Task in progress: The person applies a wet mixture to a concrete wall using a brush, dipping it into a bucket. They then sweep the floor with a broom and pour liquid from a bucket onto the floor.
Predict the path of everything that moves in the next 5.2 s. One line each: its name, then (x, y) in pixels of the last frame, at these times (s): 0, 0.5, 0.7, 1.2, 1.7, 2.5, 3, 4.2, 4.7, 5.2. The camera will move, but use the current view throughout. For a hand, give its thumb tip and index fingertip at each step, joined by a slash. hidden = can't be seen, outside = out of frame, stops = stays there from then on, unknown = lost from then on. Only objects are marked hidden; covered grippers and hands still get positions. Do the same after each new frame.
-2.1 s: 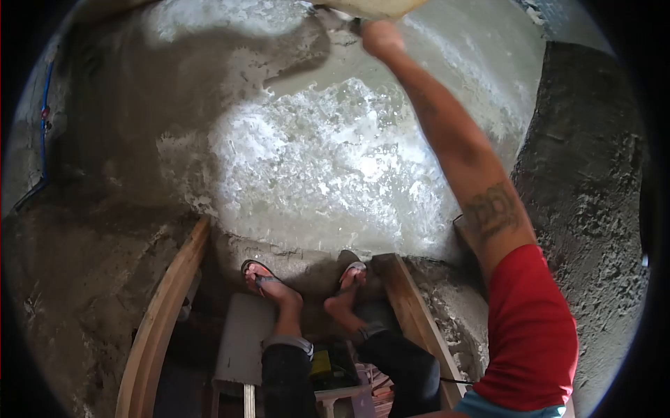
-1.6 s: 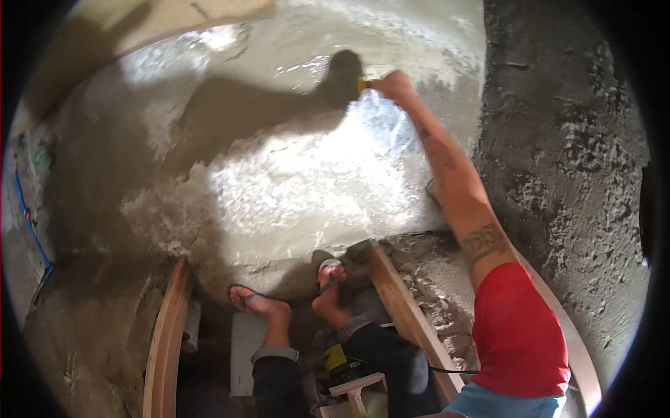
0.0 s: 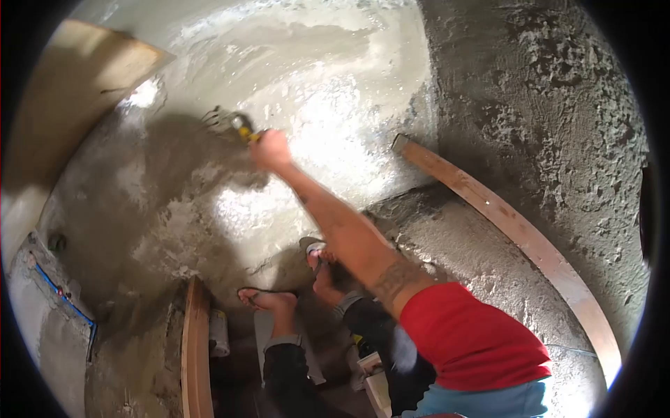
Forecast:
wide paintbrush with yellow handle: (240, 125) (340, 139) (203, 127) (212, 221) (142, 138) (305, 147) (202, 182) outside (183, 408) outside
left hand: (259, 286)/(251, 293) (259, 304)/(240, 304) (257, 301)/(240, 298) (233, 304)/(233, 300) (258, 303)/(238, 303) (262, 298)/(241, 300) outside outside (206, 411)/(210, 403) outside
right hand: (262, 140)/(269, 138) (338, 140)/(352, 141) (200, 132)/(222, 136) (216, 208)/(225, 202) (151, 135)/(161, 122) (302, 153)/(310, 152) (219, 189)/(236, 193) outside/(238, 399) (360, 380)/(377, 361) (358, 380)/(373, 362)

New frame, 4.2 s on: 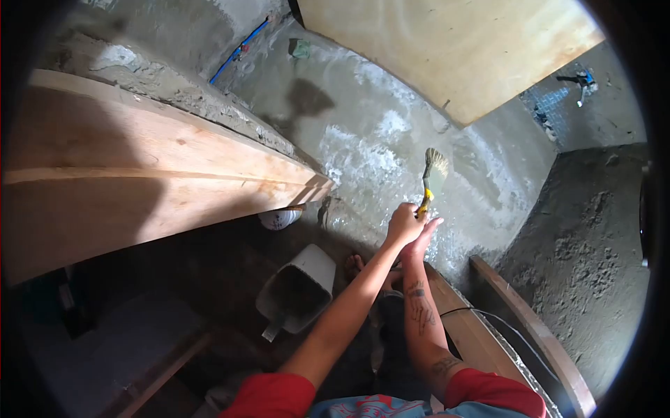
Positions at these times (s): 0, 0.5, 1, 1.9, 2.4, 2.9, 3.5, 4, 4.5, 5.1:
wide paintbrush with yellow handle: (431, 185) (406, 164) (284, 309) (297, 291) (286, 315) (384, 266) (505, 241) (507, 251) (479, 236) (473, 200)
left hand: (429, 211)/(419, 216) (391, 183)/(395, 188) (285, 324)/(293, 323) (293, 296)/(295, 297) (278, 330)/(280, 328) (377, 284)/(378, 280) (498, 248)/(490, 247) (386, 266)/(376, 260) (411, 253)/(400, 247) (435, 242)/(432, 232)
right hand: (441, 218)/(418, 206) (409, 310)/(427, 307) (397, 316)/(418, 311) (399, 312)/(418, 308) (400, 315)/(418, 314) (429, 288)/(428, 291) (503, 248)/(500, 252) (511, 255)/(512, 258) (484, 244)/(485, 246) (472, 208)/(471, 209)

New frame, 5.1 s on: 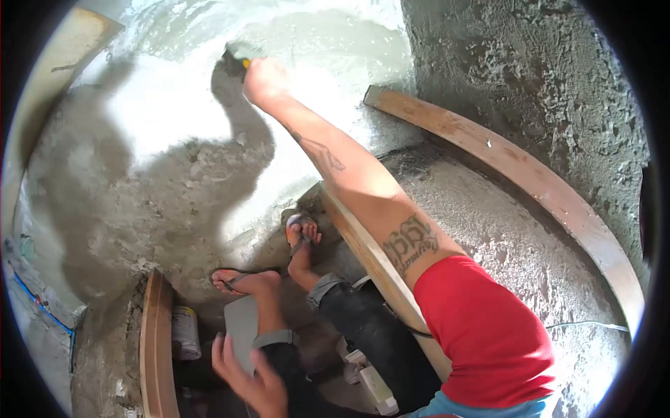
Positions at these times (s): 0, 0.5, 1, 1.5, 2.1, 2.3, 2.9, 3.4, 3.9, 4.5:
wide paintbrush with yellow handle: (244, 61) (351, 118) (407, 138) (379, 152) (413, 136) (423, 132) (424, 130) (244, 174) (345, 126) (189, 229)
left hand: (253, 351)/(231, 338) (326, 281)/(310, 265) (308, 280)/(296, 266) (310, 277)/(298, 263) (313, 283)/(304, 269) (308, 284)/(299, 269) (305, 284)/(297, 271) (274, 287)/(262, 271) (264, 315)/(245, 300) (199, 342)/(178, 335)
right hand: (261, 73)/(264, 73) (357, 136)/(359, 133) (415, 146)/(418, 142) (396, 155)/(401, 155) (425, 118)/(425, 107) (436, 133)/(435, 121) (424, 133)/(425, 125) (253, 184)/(262, 181) (341, 138)/(351, 138) (202, 231)/(206, 222)

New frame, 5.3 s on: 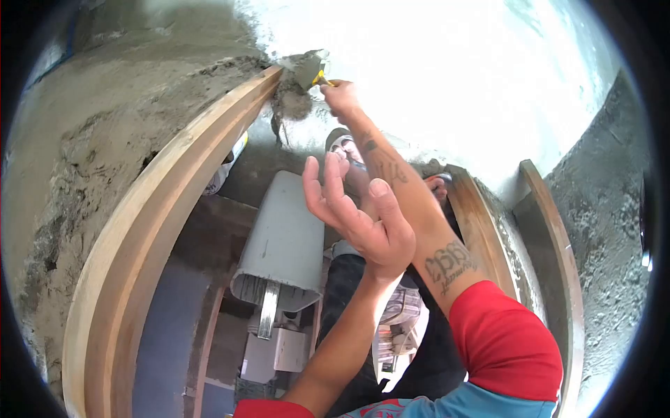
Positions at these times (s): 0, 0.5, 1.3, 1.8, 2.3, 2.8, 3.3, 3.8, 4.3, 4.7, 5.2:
wide paintbrush with yellow handle: (313, 75) (291, 38) (402, 124) (487, 160) (480, 165) (431, 54) (507, 156) (604, 224) (627, 256) hidden hidden
left hand: (379, 182)/(338, 156) (351, 184)/(313, 159) (400, 188)/(369, 158) (459, 200)/(439, 166) (487, 200)/(476, 169) (490, 199)/(478, 169) (475, 200)/(456, 168) (523, 317)/(512, 287) (563, 345)/(557, 310) (555, 396)/(546, 376) unknown
right hand: (327, 87)/(331, 87) (309, 49)/(314, 53) (414, 132)/(417, 126) (481, 164)/(484, 163) (486, 173)/(487, 172) (430, 67)/(437, 72) (508, 154)/(502, 158) (598, 246)/(584, 252) (609, 286)/(582, 293) (575, 398)/(539, 379) (419, 347)/(455, 322)

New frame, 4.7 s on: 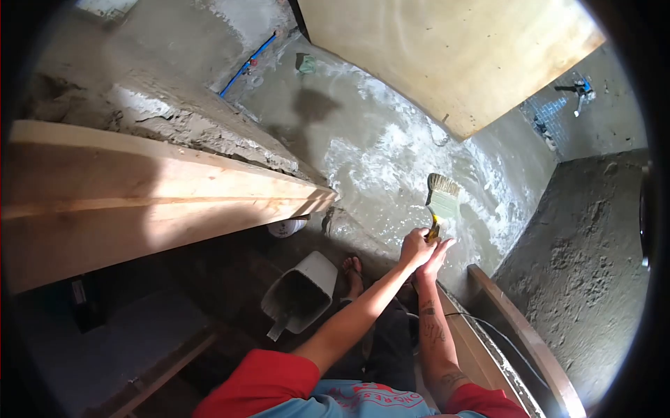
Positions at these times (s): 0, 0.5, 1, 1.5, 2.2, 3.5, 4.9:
wide paintbrush with yellow handle: (439, 209) (432, 175) (442, 182) (356, 249) hidden (394, 242) (468, 208)
left hand: (438, 236)/(430, 233) (429, 186)/(425, 191) (434, 193)/(431, 202) (344, 268)/(351, 272) (300, 289)/(299, 292) (386, 258)/(391, 262) (404, 183)/(395, 175)
right hand: (454, 237)/(428, 236) (390, 320)/(412, 315) (390, 322)/(411, 316) (385, 321)/(406, 313) (387, 320)/(408, 310) (413, 267)/(407, 276) (468, 203)/(467, 203)

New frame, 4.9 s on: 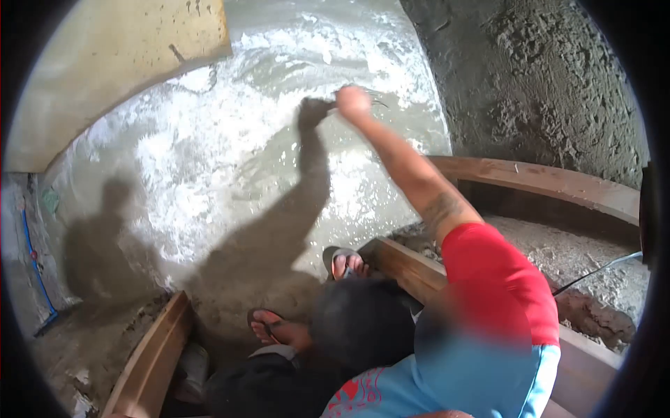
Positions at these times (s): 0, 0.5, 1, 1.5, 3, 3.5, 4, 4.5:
wide paintbrush with yellow handle: (331, 107) (209, 147) (151, 199) (179, 126) (239, 240) (414, 121) (374, 194) (435, 178)
right hand: (322, 102)/(323, 103) (219, 145)/(230, 131) (158, 192)/(160, 185) (179, 119)/(193, 107) (262, 232)/(261, 227) (412, 125)/(417, 126) (394, 195)/(401, 192) (450, 190)/(450, 187)

